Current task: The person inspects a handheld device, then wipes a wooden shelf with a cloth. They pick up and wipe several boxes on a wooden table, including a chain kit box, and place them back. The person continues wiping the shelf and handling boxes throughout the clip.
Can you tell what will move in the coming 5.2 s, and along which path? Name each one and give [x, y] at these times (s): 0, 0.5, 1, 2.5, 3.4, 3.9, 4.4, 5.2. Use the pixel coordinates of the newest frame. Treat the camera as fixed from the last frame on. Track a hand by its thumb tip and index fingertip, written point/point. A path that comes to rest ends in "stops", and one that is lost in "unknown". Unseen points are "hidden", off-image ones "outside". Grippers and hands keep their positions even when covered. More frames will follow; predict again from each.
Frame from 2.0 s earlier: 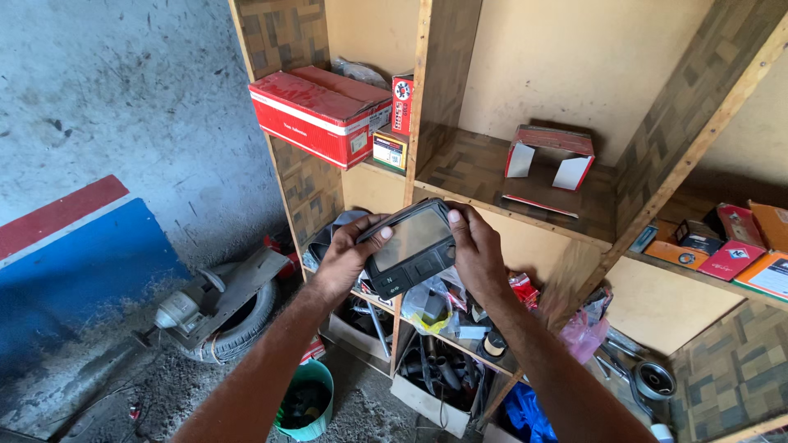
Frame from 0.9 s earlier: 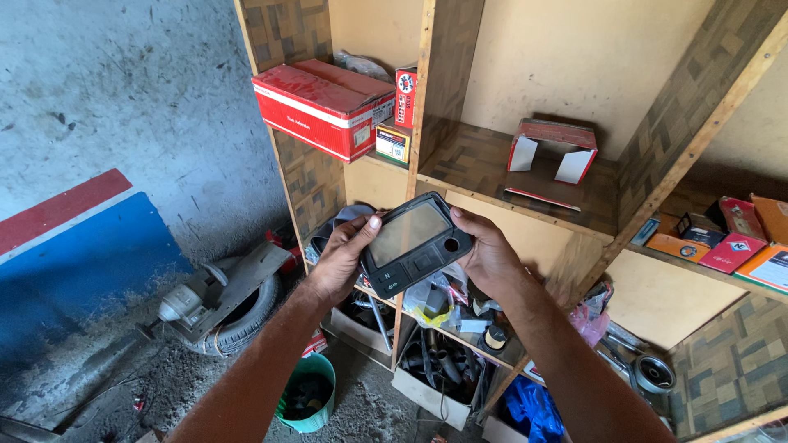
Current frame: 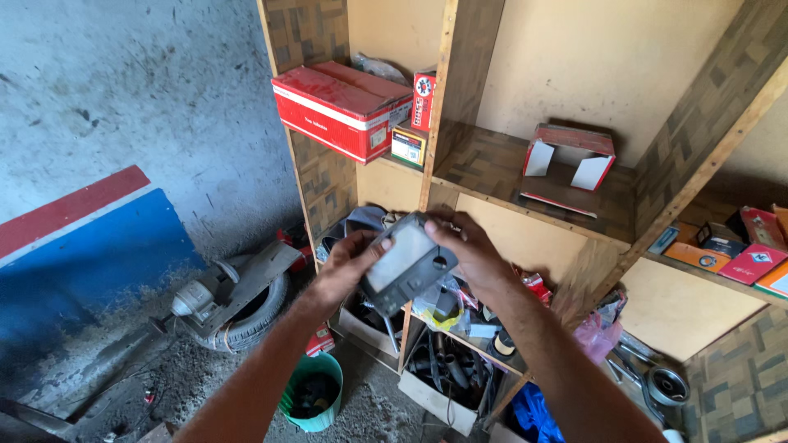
black plastic speedometer cover: [408, 263] [390, 269] [382, 234] [390, 216] [386, 228] [392, 227] [390, 228] [383, 217]
left hand: [388, 247]/[384, 244] [386, 269]/[386, 244] [388, 263]/[371, 225] [372, 243]/[365, 218] [367, 247]/[358, 229] [368, 238]/[362, 213] [366, 243]/[361, 222] [362, 233]/[354, 215]
right hand: [432, 228]/[427, 218] [413, 233]/[407, 219] [415, 220]/[413, 222] [444, 199]/[419, 197] [423, 226]/[426, 220] [422, 227]/[426, 217] [422, 227]/[425, 216] [421, 236]/[418, 210]

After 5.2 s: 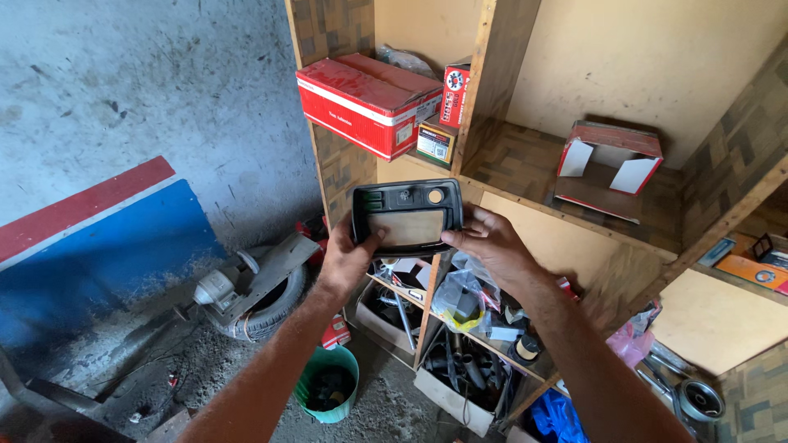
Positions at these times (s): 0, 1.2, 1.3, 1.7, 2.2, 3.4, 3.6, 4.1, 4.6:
black plastic speedometer cover: [406, 217] [404, 234] [405, 241] [409, 257] [409, 258] [408, 281] [408, 288] stops
left hand: [385, 232]/[376, 213] [374, 231]/[366, 241] [385, 232]/[366, 217] [399, 247]/[386, 221] [395, 248]/[383, 225] [394, 250]/[390, 247] [393, 252]/[391, 249] [394, 250]/[393, 249] [390, 254]/[385, 254]
right hand: [446, 237]/[442, 209] [443, 246]/[447, 219] [441, 250]/[445, 224] [443, 241]/[443, 228] [444, 237]/[444, 229] [435, 248]/[434, 237] [432, 254]/[436, 251] stops

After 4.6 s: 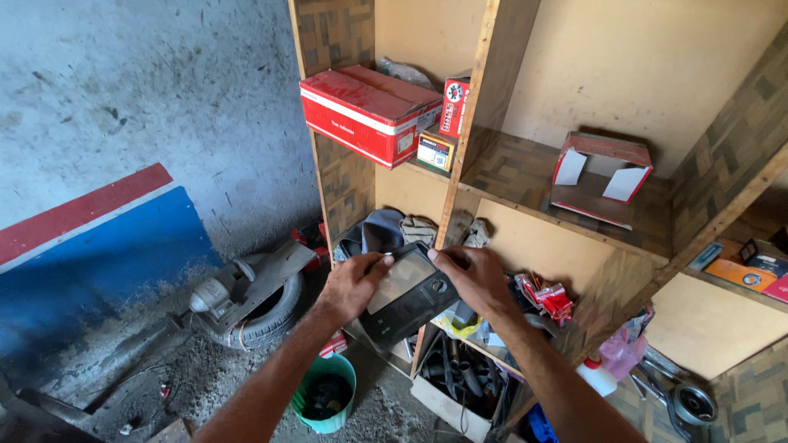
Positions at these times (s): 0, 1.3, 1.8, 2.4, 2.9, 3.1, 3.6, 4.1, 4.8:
black plastic speedometer cover: [405, 297] [333, 312] [326, 318] [328, 320] [337, 334] [338, 338] [342, 351] [325, 352] hidden
left hand: [389, 261]/[384, 261] [320, 354]/[309, 281] [313, 356]/[304, 289] [316, 354]/[299, 300] [311, 358]/[303, 334] [311, 363]/[302, 342] [324, 368]/[313, 350] [322, 369]/[311, 350] [327, 338]/[313, 316]
right hand: [433, 256]/[437, 261] [360, 349]/[358, 268] [356, 348]/[354, 284] [350, 349]/[350, 292] [356, 359]/[360, 312] [355, 362]/[359, 318] [358, 370]/[359, 333] [359, 359]/[359, 335] [348, 334]/[353, 308]

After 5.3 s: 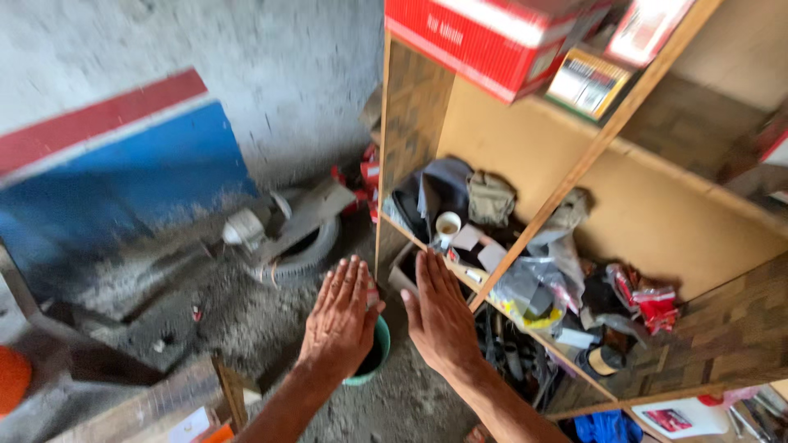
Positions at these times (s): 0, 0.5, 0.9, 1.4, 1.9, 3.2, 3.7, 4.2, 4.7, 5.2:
red HN backlight cardboard box: [773, 150] [773, 150] [773, 150] [773, 150] [773, 150] [700, 167] [701, 181] [724, 199] [707, 201] [623, 248]
left hand: [380, 303]/[360, 263] [447, 283]/[431, 227] [573, 273]/[555, 208] [744, 265]/[760, 212] outside outside/[782, 151] outside/[783, 168] [781, 268]/[787, 197] [765, 281]/[715, 213] [707, 276]/[591, 220]
right hand: [406, 293]/[427, 254] [524, 279]/[562, 236] [717, 283]/[785, 239] outside outside outside outside outside outside [768, 346]/[774, 313]

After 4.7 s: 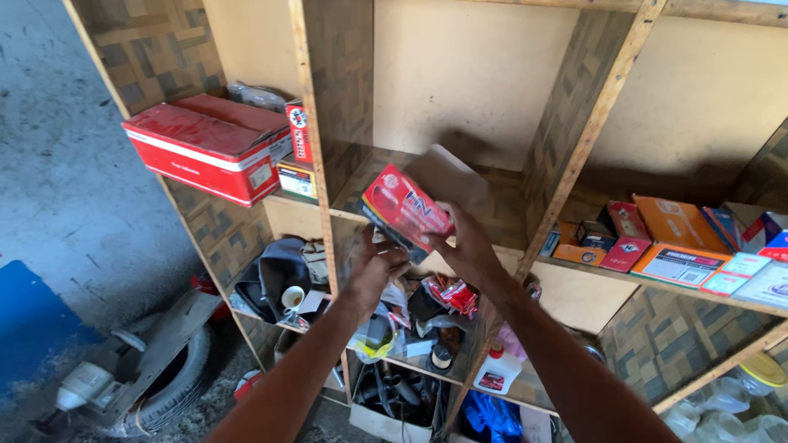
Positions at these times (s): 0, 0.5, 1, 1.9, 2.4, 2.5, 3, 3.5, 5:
red HN backlight cardboard box: [410, 209] [360, 267] [304, 329] [273, 358] [259, 348] [259, 355] [271, 347] [264, 346] [263, 381]
left hand: [399, 253]/[378, 222] [325, 269]/[298, 256] [286, 346]/[279, 314] [248, 363]/[249, 333] [258, 369]/[176, 331] [247, 380]/[186, 330] [205, 366]/[222, 329] [225, 366]/[221, 338] [194, 348]/[245, 355]
right hand: [424, 237]/[433, 207] [394, 293]/[393, 272] [329, 322]/[331, 274] [302, 378]/[320, 307] [318, 339]/[315, 301] [321, 341]/[318, 307] [328, 341]/[333, 304] [323, 338]/[319, 308] [306, 385]/[285, 326]

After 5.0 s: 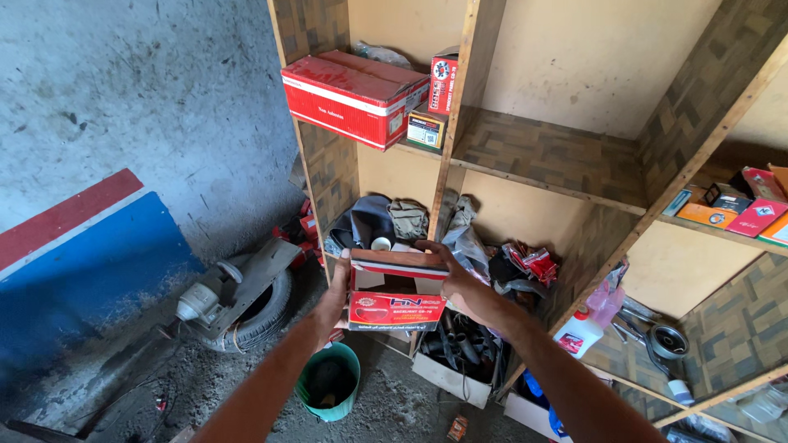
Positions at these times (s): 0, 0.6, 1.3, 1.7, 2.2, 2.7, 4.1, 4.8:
red HN backlight cardboard box: [396, 290] [397, 288] [391, 294] [392, 295] [393, 295] [390, 297] [365, 299] [342, 308]
left hand: [343, 253]/[364, 274] [363, 273]/[365, 280] [355, 270]/[356, 273] [354, 267]/[357, 275] [360, 271]/[357, 275] [357, 271]/[371, 284] [350, 326]/[338, 276] [319, 335]/[309, 291]
right hand: [444, 295]/[420, 247] [425, 267]/[418, 245] [413, 271]/[418, 267] [419, 269]/[419, 264] [418, 276]/[416, 271] [411, 299]/[408, 275] [387, 315]/[382, 281] [367, 317]/[364, 284]

